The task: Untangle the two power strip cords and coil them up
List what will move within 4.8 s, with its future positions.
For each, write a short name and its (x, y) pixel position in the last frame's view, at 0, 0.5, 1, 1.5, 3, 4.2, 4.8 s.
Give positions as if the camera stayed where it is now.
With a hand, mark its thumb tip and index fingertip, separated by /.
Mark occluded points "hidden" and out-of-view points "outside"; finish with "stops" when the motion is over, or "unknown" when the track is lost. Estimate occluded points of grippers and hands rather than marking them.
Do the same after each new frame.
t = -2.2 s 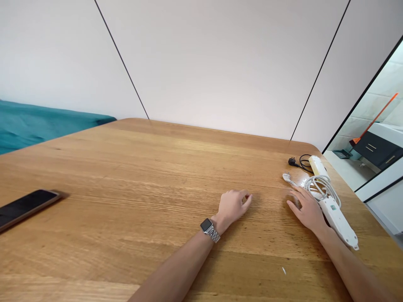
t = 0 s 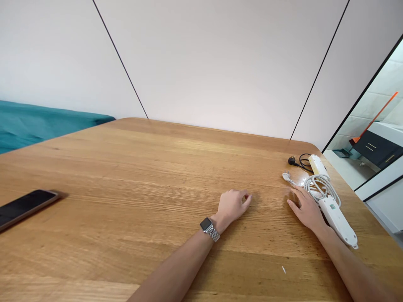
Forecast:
white and yellow power strip with black cord: (318, 166) (318, 166) (318, 166) (318, 166) (309, 166) (295, 161) (291, 172)
left hand: (249, 196)/(247, 201) (249, 196)/(246, 201) (249, 196)/(246, 201) (249, 196)/(246, 201) (249, 195)/(246, 201) (229, 142)/(241, 153) unknown
right hand: (290, 199)/(289, 190) (290, 199)/(289, 190) (290, 199)/(289, 190) (289, 199)/(289, 189) (299, 152)/(298, 154) (237, 158)/(237, 140) (267, 169)/(267, 173)

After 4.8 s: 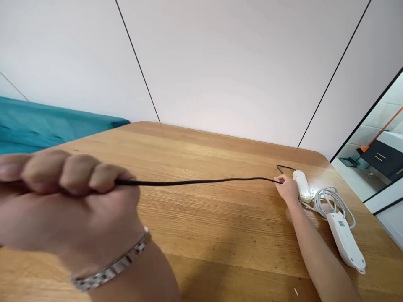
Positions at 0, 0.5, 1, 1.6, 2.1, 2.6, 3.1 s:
white power strip with white cord: (345, 239) (345, 239) (345, 239) (345, 239) (345, 239) (345, 239) (334, 202)
right hand: (276, 178)/(276, 182) (250, 190)/(254, 195) (260, 181)/(256, 187) (243, 190)/(257, 196) (261, 184)/(259, 180) (272, 188)/(274, 176) (302, 203)/(300, 203)

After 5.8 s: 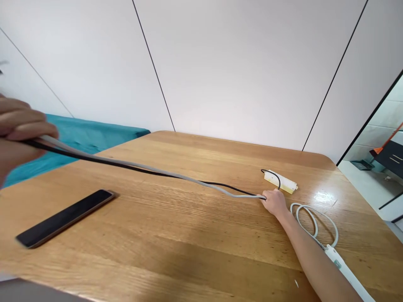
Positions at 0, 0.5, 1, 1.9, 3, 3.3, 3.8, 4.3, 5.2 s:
white and yellow power strip with black cord: (281, 181) (318, 185) (314, 188) (314, 185) (307, 187) stops
white power strip with white cord: (346, 273) (355, 253) (362, 264) (367, 260) (349, 255) (349, 256) (348, 254) stops
right hand: (259, 194)/(264, 201) (286, 199)/(290, 203) (280, 205)/(281, 208) (274, 196)/(281, 205) (264, 182)/(264, 188) (263, 187)/(262, 193) (256, 206)/(264, 210) (266, 185)/(269, 193) (277, 229)/(279, 202)

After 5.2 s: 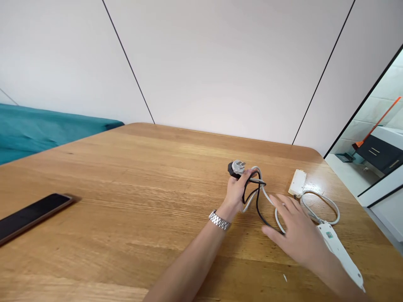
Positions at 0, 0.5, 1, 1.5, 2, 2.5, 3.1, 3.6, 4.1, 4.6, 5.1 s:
white and yellow power strip with black cord: (297, 183) (293, 182) (242, 168) (230, 172) (222, 165) (148, 140) stops
white power strip with white cord: (340, 253) (335, 236) (277, 210) (280, 212) (265, 199) (173, 155) stops
left hand: (254, 170)/(254, 171) (258, 182)/(257, 175) (262, 190)/(263, 176) (278, 212)/(270, 182) (258, 204)/(263, 191) (158, 160)/(147, 152) (223, 195)/(222, 199) (225, 191)/(218, 201) stops
right hand: (267, 227)/(269, 198) (310, 203)/(316, 188) (257, 189)/(259, 188) (297, 188)/(293, 192) (301, 188)/(296, 193) (298, 187)/(292, 194) (305, 190)/(305, 203) (300, 189)/(301, 200) (294, 189)/(297, 199) (292, 190)/(296, 201) (291, 190)/(296, 202)

